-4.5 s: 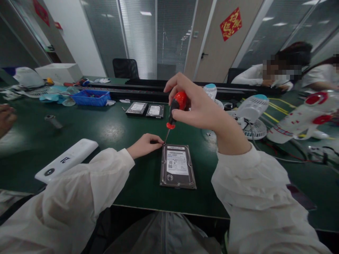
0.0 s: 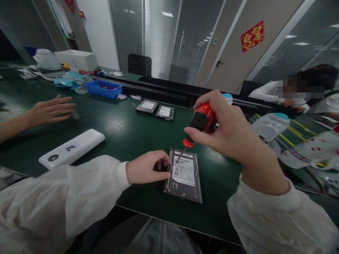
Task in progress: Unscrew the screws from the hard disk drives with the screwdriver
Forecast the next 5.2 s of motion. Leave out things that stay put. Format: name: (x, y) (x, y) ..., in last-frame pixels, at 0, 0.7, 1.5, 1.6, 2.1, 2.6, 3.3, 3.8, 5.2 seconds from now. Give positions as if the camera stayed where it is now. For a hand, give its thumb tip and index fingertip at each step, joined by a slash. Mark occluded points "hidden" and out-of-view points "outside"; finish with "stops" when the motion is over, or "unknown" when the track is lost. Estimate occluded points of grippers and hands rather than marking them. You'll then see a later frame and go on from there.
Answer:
red and black screwdriver: (195, 130) (192, 133) (188, 133) (188, 133) (189, 132) (190, 134) stops
left hand: (170, 176)/(169, 166) (168, 170)/(168, 168) (168, 168)/(168, 168) (168, 168)/(168, 168) (168, 169)/(167, 168) (167, 169)/(167, 168) (168, 167)/(167, 168) stops
right hand: (186, 131)/(193, 112) (185, 128)/(195, 112) (184, 132)/(186, 112) (184, 132)/(184, 113) (186, 125)/(186, 111) (186, 126)/(189, 116) (190, 123)/(193, 117) stops

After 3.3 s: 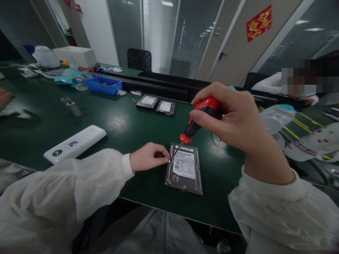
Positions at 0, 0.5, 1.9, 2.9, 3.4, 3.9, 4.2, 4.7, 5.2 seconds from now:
right hand: (190, 114)/(193, 108) (190, 114)/(194, 108) (189, 115)/(194, 108) (189, 116)/(184, 105) (197, 116)/(186, 103) (189, 121)/(183, 105) (189, 117)/(183, 103) (189, 120)/(182, 102) (187, 122)/(188, 105)

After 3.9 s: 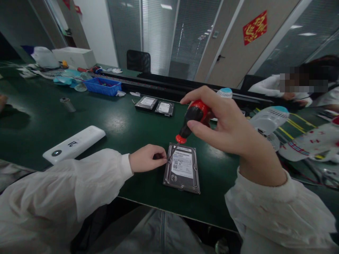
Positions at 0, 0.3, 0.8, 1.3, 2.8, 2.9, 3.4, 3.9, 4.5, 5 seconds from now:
right hand: (186, 123)/(181, 107) (186, 119)/(181, 105) (186, 121)/(180, 105) (184, 123)/(185, 107) (183, 123)/(187, 109) (185, 124)/(186, 109) (180, 120)/(176, 101) (185, 120)/(176, 109) (182, 121)/(176, 111) (183, 123)/(177, 115)

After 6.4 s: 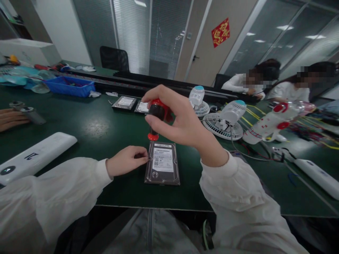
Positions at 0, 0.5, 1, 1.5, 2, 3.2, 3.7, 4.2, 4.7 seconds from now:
red and black screwdriver: (155, 125) (157, 125) (158, 126) (158, 125) (157, 126) (158, 127) (159, 127) stops
right hand: (150, 116)/(144, 106) (151, 116)/(146, 109) (154, 117)/(146, 112) (155, 117)/(145, 109) (153, 120)/(146, 111) (156, 121)/(147, 110) (161, 125)/(146, 114) (164, 120)/(149, 109) (158, 123)/(150, 113)

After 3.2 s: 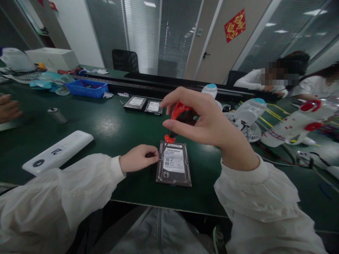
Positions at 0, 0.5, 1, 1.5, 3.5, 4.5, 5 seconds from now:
left hand: (159, 158)/(156, 163) (159, 159)/(155, 163) (160, 159)/(155, 163) (161, 159)/(154, 163) (185, 137)/(181, 137) (197, 127)/(198, 127) (165, 182)/(157, 161)
right hand: (170, 121)/(162, 110) (175, 125)/(161, 114) (179, 120)/(164, 109) (172, 123)/(165, 113) unknown

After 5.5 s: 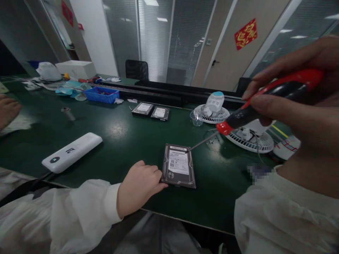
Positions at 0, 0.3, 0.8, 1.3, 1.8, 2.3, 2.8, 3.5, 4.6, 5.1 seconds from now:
red and black screwdriver: (245, 115) (216, 118) (199, 117) (188, 126) (186, 127) (184, 125) (183, 124) (178, 138) (188, 108) (203, 108)
hard disk drive with white label: (179, 165) (185, 152) stops
left hand: (165, 184)/(158, 182) (176, 168)/(167, 164) (172, 161)/(169, 158) (173, 160)/(172, 158) (173, 160)/(171, 159) (172, 161)/(170, 160) (173, 161)/(171, 159) stops
right hand: (241, 108)/(255, 78) (212, 113)/(221, 95) (201, 108)/(201, 95) (192, 116)/(188, 111) (188, 119)/(184, 114) (183, 109)/(185, 107) (180, 111)/(176, 110) (173, 134)/(181, 135) (182, 105)/(184, 91) (194, 108)/(206, 74)

